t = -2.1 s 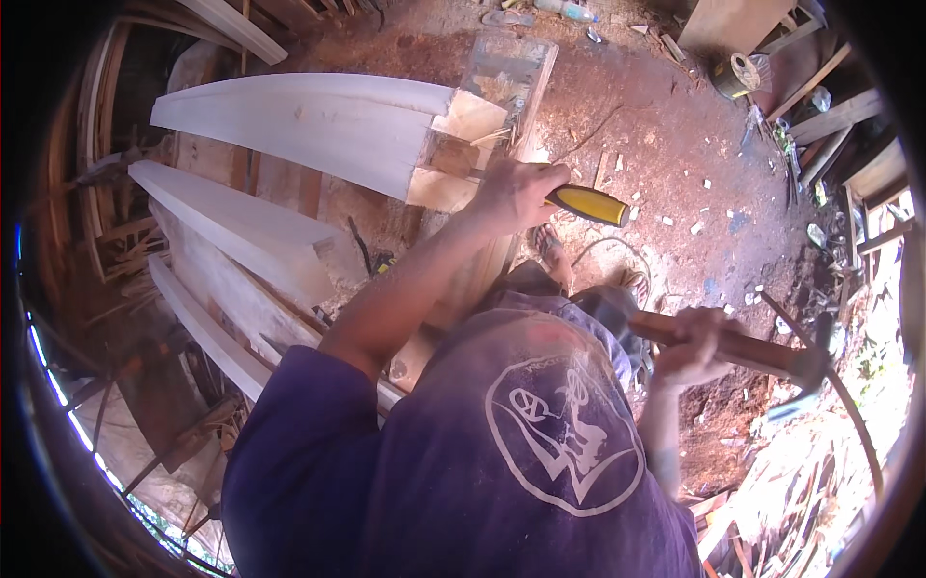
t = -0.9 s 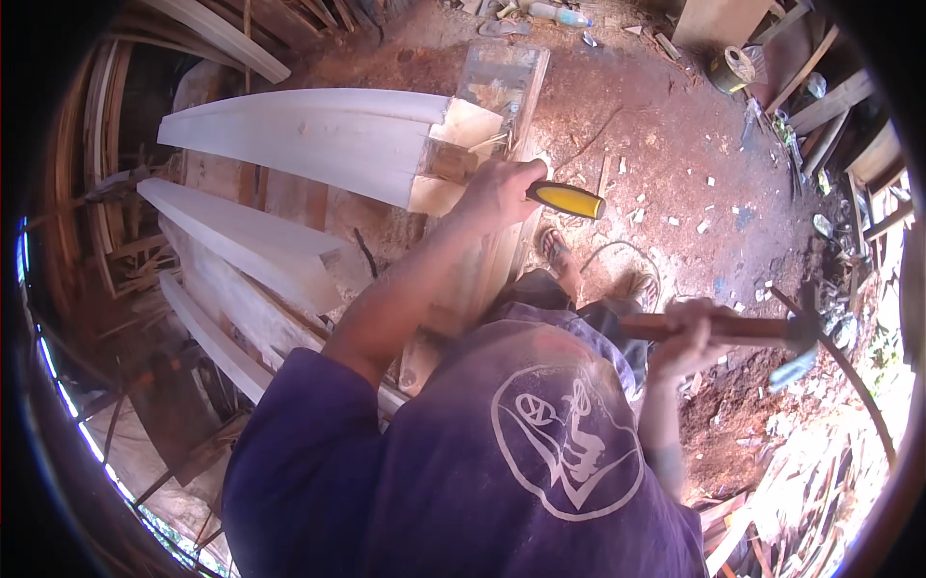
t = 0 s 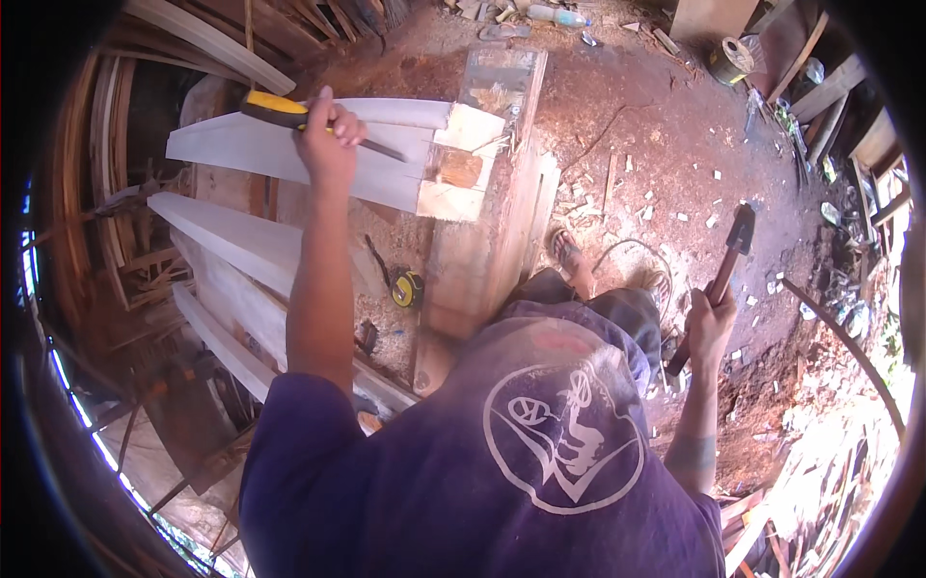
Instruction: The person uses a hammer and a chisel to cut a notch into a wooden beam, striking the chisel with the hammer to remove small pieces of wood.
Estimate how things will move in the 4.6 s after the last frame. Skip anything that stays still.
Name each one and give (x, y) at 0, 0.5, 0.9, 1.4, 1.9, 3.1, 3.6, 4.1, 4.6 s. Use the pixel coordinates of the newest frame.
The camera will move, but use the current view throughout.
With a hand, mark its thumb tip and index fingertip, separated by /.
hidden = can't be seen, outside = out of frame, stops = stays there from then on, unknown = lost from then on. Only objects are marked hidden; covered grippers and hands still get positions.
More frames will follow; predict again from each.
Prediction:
chisel with yellow and black handle: (301, 117) (564, 193) (574, 198) (578, 198) (575, 198) (564, 177) (567, 181) (542, 191) (428, 140)
claw hammer with wooden handle: (722, 277) (706, 278) (712, 281) (760, 308) (748, 306) (765, 272) (721, 273) (606, 244) (733, 248)
left hand: (342, 97)/(337, 124) (565, 191)/(563, 183) (570, 200)/(571, 186) (572, 201)/(573, 190) (561, 200)/(569, 186) (552, 185)/(553, 171) (546, 184)/(549, 176) (531, 190)/(536, 179) (470, 136)/(464, 153)
right hand: (697, 291)/(697, 294) (680, 290)/(684, 297) (687, 292)/(692, 299) (721, 296)/(723, 294) (704, 292)/(702, 295) (723, 262)/(722, 271) (675, 277)/(675, 283) (605, 276)/(604, 279) (707, 253)/(713, 265)

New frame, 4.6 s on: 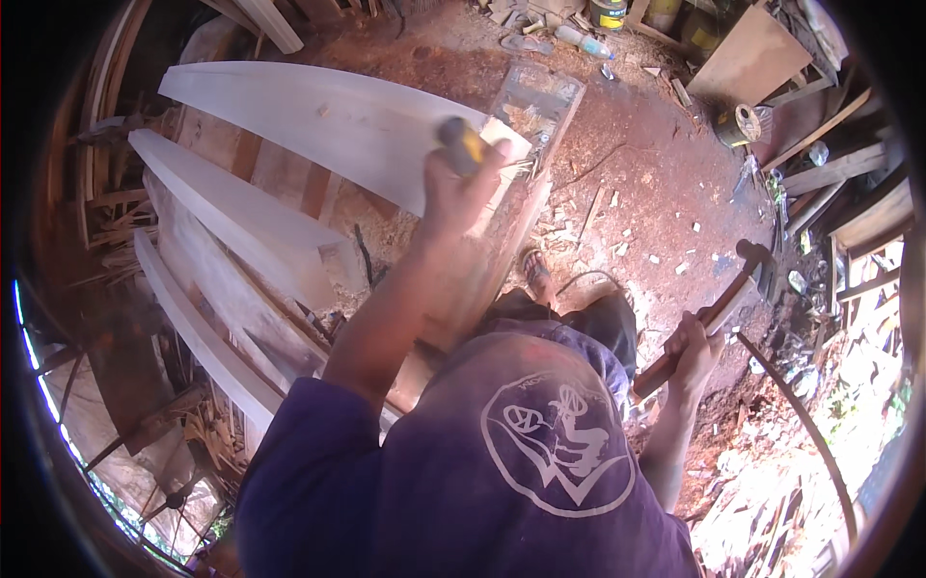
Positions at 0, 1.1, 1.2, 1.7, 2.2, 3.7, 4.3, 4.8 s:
chisel with yellow and black handle: (462, 150) (393, 173) (413, 142) (381, 258) (378, 200) (388, 178) (387, 181) (392, 286)
claw hammer with wooden handle: (715, 312) (517, 13) (541, 13) outside (577, 18) (385, 53) (378, 27) outside
left hand: (505, 157)/(493, 173) (419, 129)/(423, 151) (420, 119)/(421, 139) (355, 228)/(361, 245) (381, 175)/(390, 193) (393, 149)/(409, 169) (399, 153)/(411, 169) (371, 267)/(385, 282)
right hand: (690, 311)/(694, 323) (562, 43)/(550, 24) (574, 46)/(564, 30) (596, 32)/(611, 26) (598, 64)/(611, 57) (487, 25)/(456, 17) (475, 29)/(426, 3) (583, 4)/(589, 2)

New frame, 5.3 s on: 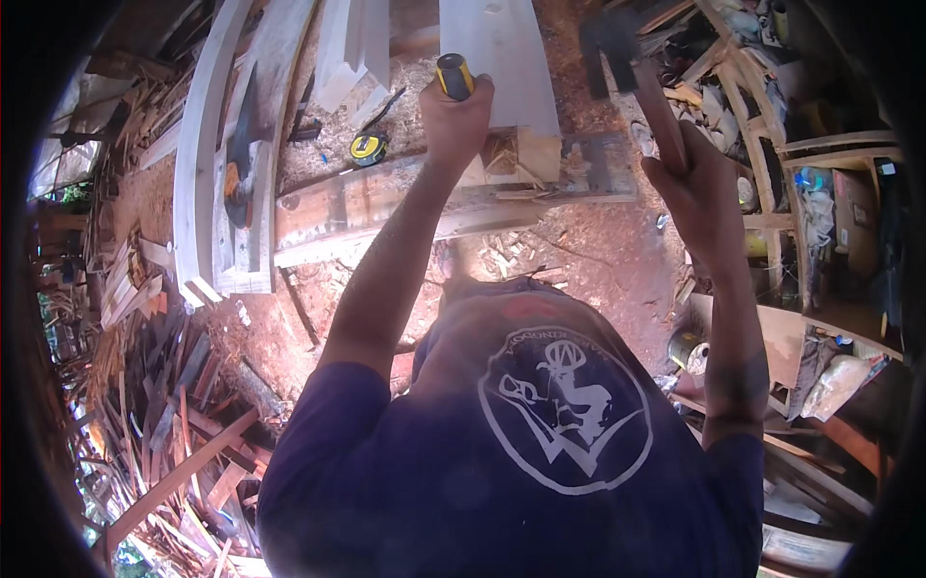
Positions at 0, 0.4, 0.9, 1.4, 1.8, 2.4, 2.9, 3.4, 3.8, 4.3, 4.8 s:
chisel with yellow and black handle: (457, 85) (478, 91) (394, 170) (416, 110) (436, 195) (457, 91) (464, 113) (436, 86) (473, 89) (484, 114) (434, 128)
claw hammer with wooden handle: (657, 116) (551, 95) (686, 116) (682, 155) (712, 155) (716, 232) (721, 246) (708, 256) (710, 250) (722, 262) (702, 237)
left hand: (484, 80)/(477, 96) (497, 84)/(492, 94) (398, 144)/(397, 157) (440, 92)/(432, 104) (433, 170)/(429, 179) (490, 80)/(480, 94) (499, 104)/(489, 118) (469, 63)/(455, 74) (503, 85)/(492, 95) (508, 106)/(497, 116) (467, 108)/(456, 118)
right hand: (655, 158)/(665, 148) (607, 138)/(606, 119) (660, 159)/(672, 161) (662, 189)/(671, 187) (683, 174)/(693, 179) (689, 245)/(698, 250) (690, 264)/(699, 273) (680, 273)/(690, 279) (683, 271)/(692, 280) (691, 278)/(701, 287) (673, 253)/(684, 259)

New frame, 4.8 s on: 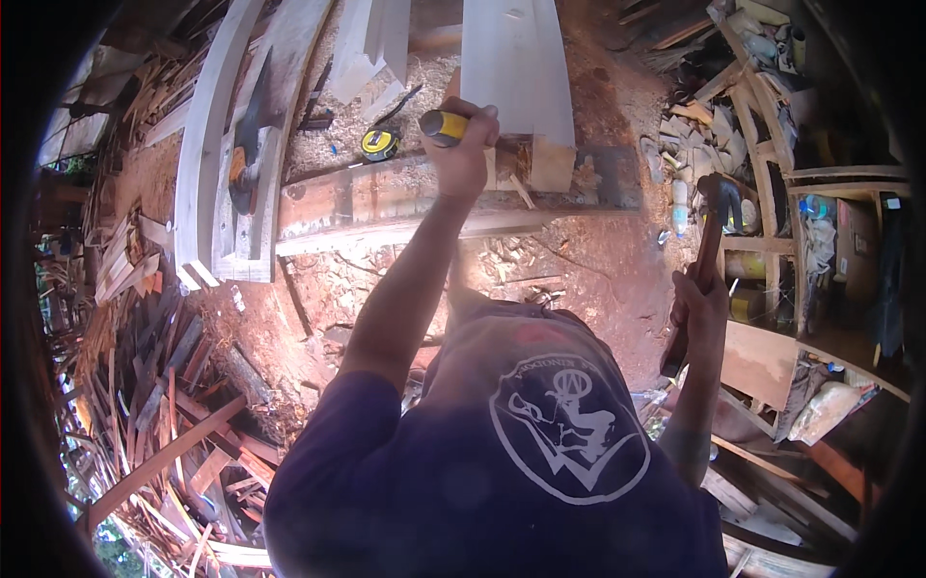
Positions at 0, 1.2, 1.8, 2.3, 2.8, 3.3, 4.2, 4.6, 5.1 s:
chisel with yellow and black handle: (451, 130) (473, 118) (507, 85) (531, 85) (532, 83) (529, 79) (642, 89) (483, 67) (538, 75)
claw hammer with wooden handle: (706, 260) (699, 265) (687, 207) (712, 27) outside (725, 76) (843, 246) (815, 268) (770, 195)
left hand: (486, 113)/(474, 122) (502, 135)/(487, 116) (536, 112)/(522, 101) (552, 111)/(531, 96) (553, 112)/(532, 101) (555, 84)/(538, 82) (666, 112)/(650, 103) (513, 63)/(510, 81) (571, 73)/(554, 88)
right hand: (677, 273)/(687, 280) (674, 281)/(685, 288) (666, 236)/(679, 243) (698, 82)/(711, 70) (671, 7)/outside (720, 130)/(729, 123) (810, 252)/(821, 251) (789, 284)/(799, 290) (747, 226)/(755, 222)

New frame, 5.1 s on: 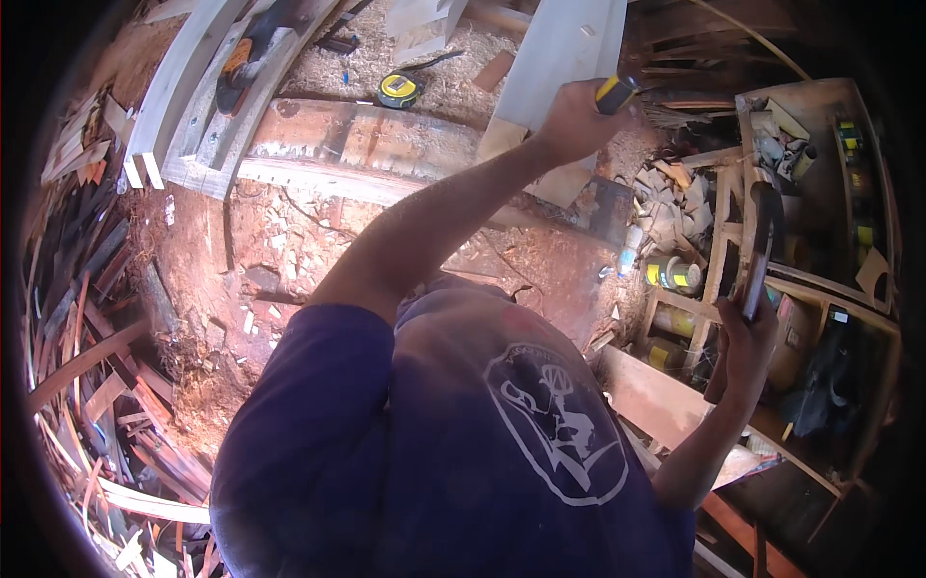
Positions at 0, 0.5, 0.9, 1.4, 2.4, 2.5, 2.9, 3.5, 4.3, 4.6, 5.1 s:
chisel with yellow and black handle: (605, 100) (616, 108) (603, 111) (637, 174) (599, 103) (594, 107) (611, 111) (630, 123) (578, 106) (574, 102) (589, 124)
claw hammer with wooden handle: (754, 282) (763, 177) (711, 147) (791, 272) (667, 130) (687, 128) (763, 224) (802, 309) (736, 172) (652, 131) (650, 135)
left hand: (636, 113)/(612, 117) (630, 118)/(610, 122) (629, 126)/(608, 131) (654, 185)/(641, 177) (621, 121)/(607, 122) (618, 125)/(610, 125) (632, 122)/(613, 127) (651, 141)/(635, 133) (601, 135)/(585, 125) (594, 131)/(579, 127) (605, 146)/(597, 130)
right hand: (727, 298)/(734, 298) (747, 220)/(761, 205) (717, 196)/(726, 179) (754, 286)/(762, 293) (697, 188)/(701, 156) (710, 187)/(715, 160) (738, 248)/(743, 242) (770, 309)/(778, 311) (728, 225)/(745, 201) (698, 181)/(707, 146) (687, 188)/(696, 160)

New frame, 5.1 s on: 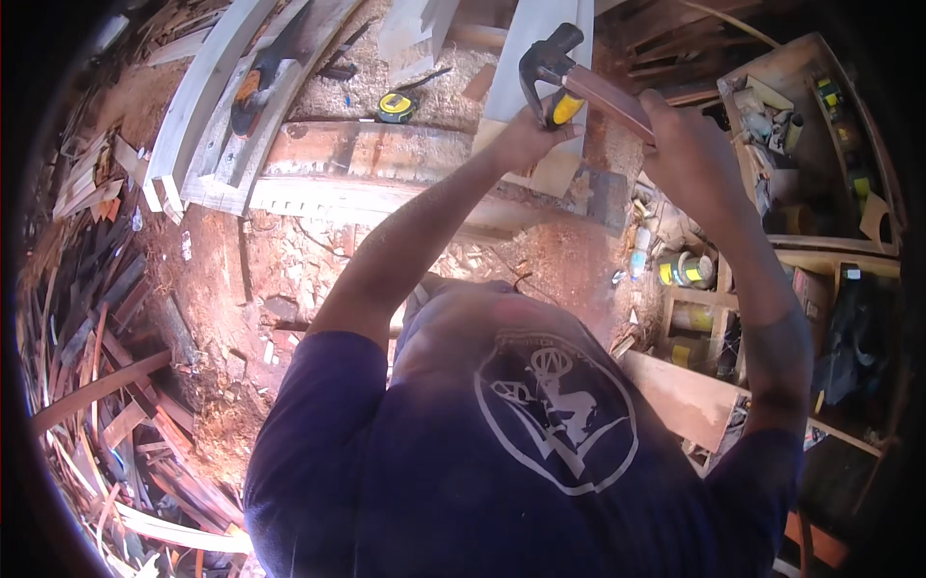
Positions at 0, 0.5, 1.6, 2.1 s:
chisel with yellow and black handle: (563, 111) (556, 104) (458, 80) (356, 108)
claw hammer with wooden handle: (609, 100) (653, 118) (725, 284) (525, 187)
left hand: (580, 127)/(572, 116) (579, 131)/(568, 121) (501, 87)/(477, 94) (373, 123)/(362, 107)
right hand: (654, 139)/(657, 113) (662, 162)/(671, 148) (700, 293)/(707, 300) (530, 219)/(540, 205)

